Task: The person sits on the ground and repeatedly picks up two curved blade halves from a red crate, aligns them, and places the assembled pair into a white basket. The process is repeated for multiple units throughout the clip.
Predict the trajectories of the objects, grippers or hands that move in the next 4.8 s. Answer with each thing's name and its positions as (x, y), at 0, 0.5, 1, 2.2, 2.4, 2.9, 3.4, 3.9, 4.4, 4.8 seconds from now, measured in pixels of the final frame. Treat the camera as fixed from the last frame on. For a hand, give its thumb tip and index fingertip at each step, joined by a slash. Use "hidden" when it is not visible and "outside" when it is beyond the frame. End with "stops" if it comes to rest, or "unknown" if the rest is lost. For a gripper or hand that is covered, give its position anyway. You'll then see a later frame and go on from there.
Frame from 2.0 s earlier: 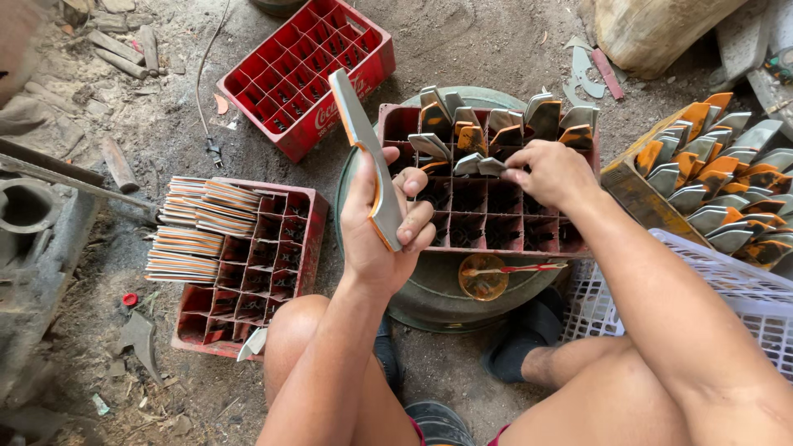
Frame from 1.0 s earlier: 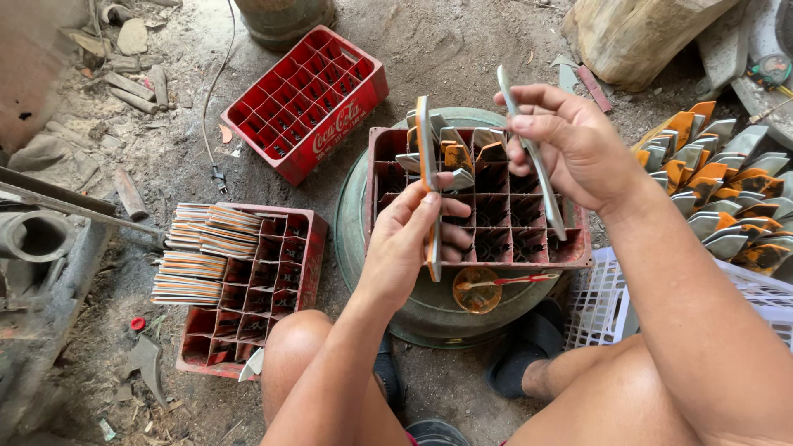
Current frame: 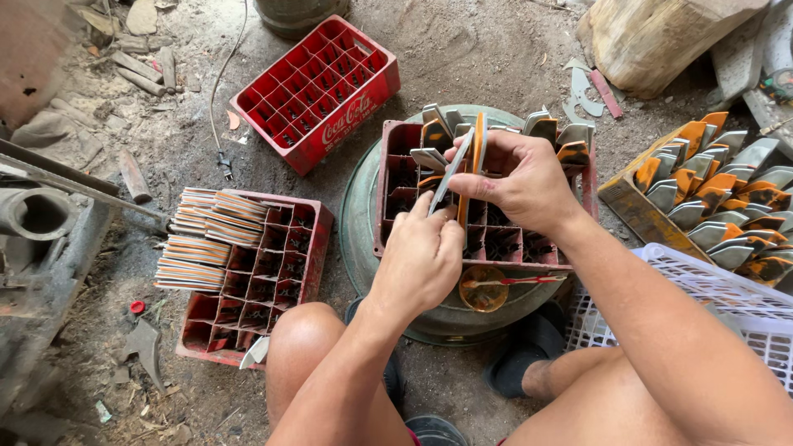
gray and orange layered blade piece: (473, 171) (489, 182) (480, 184) (478, 195) (481, 204) (488, 197) (486, 191) (492, 191) (493, 188) (496, 212)
gray curved blade half: (450, 173) (465, 182) (464, 184) (468, 195) (473, 204) (479, 197) (475, 191) (481, 190) (482, 188) (486, 210)
left hand: (451, 221)/(457, 222) (457, 212)/(444, 181) (462, 205)/(457, 185) (471, 212)/(478, 205) (473, 215)/(481, 214) (481, 219)/(487, 216) (483, 224)/(483, 223) (485, 224)/(488, 222) (462, 206)/(482, 230) (461, 205)/(492, 244)
right hand: (458, 179)/(455, 152) (489, 166)/(470, 129) (472, 157)/(460, 138) (468, 200)/(468, 107) (471, 209)/(462, 114) (475, 200)/(467, 109) (486, 154)/(464, 133) (492, 152)/(472, 135) (491, 152)/(470, 136) (545, 96)/(491, 152)

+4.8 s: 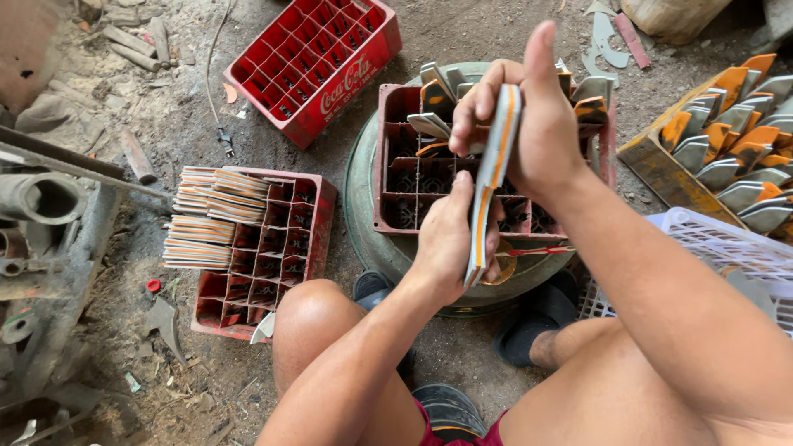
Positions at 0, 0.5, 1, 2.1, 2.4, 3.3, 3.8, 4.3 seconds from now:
gray and orange layered blade piece: (496, 181) (499, 198) (496, 183) (487, 149) (554, 141) (750, 331) (736, 322) (735, 320)
gray curved blade half: (484, 178) (493, 198) (488, 180) (481, 150) (546, 141) (750, 326) (737, 317) (735, 316)
left hand: (459, 173)/(494, 216) (478, 182)/(499, 231) (472, 175)/(490, 219) (478, 143)/(505, 190) (542, 164)/(560, 191) (376, 260)/(366, 266) (347, 265)/(335, 268) (370, 273)/(355, 274)
right hand: (547, 40)/(487, 113) (523, 33)/(497, 124) (545, 27)/(504, 114) (525, 133)/(493, 106) (568, 158)/(550, 119) (762, 350)/(770, 350) (756, 346)/(768, 335) (753, 346)/(749, 340)

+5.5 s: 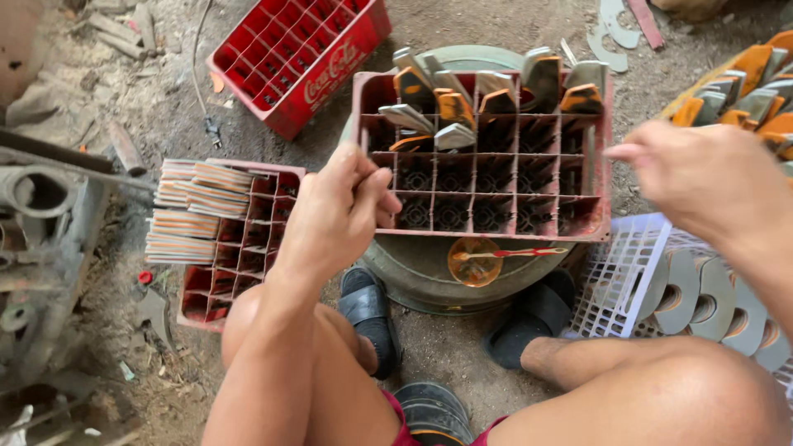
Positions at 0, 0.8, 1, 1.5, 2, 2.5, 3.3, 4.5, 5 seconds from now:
stained pale gray curved blade half: (455, 136) (460, 142) (455, 144) (437, 113) (445, 129) (401, 103) (427, 133) (471, 117) (465, 130)
orange curved blade half: (456, 109) (456, 109) (456, 109) (455, 112) (454, 114) (454, 117) (425, 134) (409, 123) (442, 140)
left hand: (386, 171)/(378, 180) (362, 168)/(362, 182) (370, 156)/(364, 189) (398, 165)/(393, 157) (414, 171)/(425, 160) (363, 132)/(378, 132) (372, 143)/(407, 130) (397, 166)/(372, 147) (438, 170)/(425, 127)
right hand: (610, 153)/(623, 156) (469, 130)/(466, 127) (461, 134)/(461, 128) (440, 91)/(436, 83) (442, 62)/(419, 56) (460, 118)/(470, 98) (428, 75)/(443, 49) (488, 90)/(445, 45) (460, 123)/(435, 79)

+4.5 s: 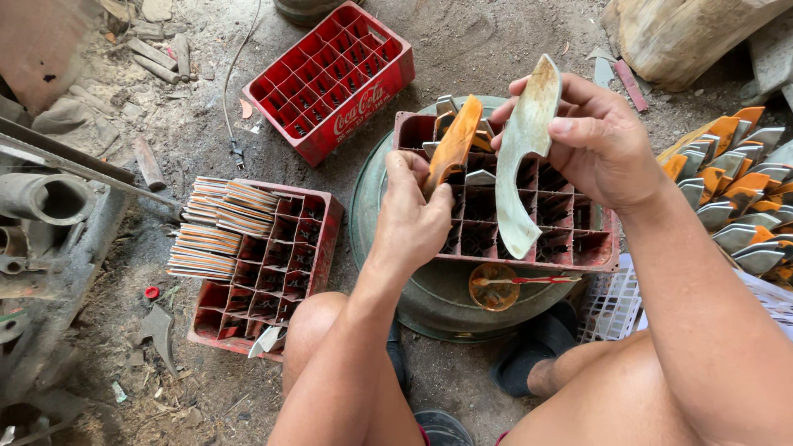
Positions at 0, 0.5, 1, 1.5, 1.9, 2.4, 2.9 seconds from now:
stained pale gray curved blade half: (520, 149) (509, 160) (499, 172) (490, 177) (488, 180) (488, 185) (490, 191)
orange curved blade half: (452, 149) (486, 166) (484, 168) (481, 175) (481, 180) (483, 184) (482, 191)
left hand: (442, 184)/(421, 164) (486, 190)/(475, 152) (485, 190)/(474, 150) (487, 191)/(481, 153) (488, 189)/(479, 153) (490, 191)/(486, 164) (489, 202)/(502, 190)
right hand: (556, 125)/(516, 85) (521, 151)/(497, 112) (507, 160)/(484, 119) (495, 160)/(476, 124) (491, 156)/(474, 124) (493, 178)/(494, 78) (496, 185)/(498, 91)

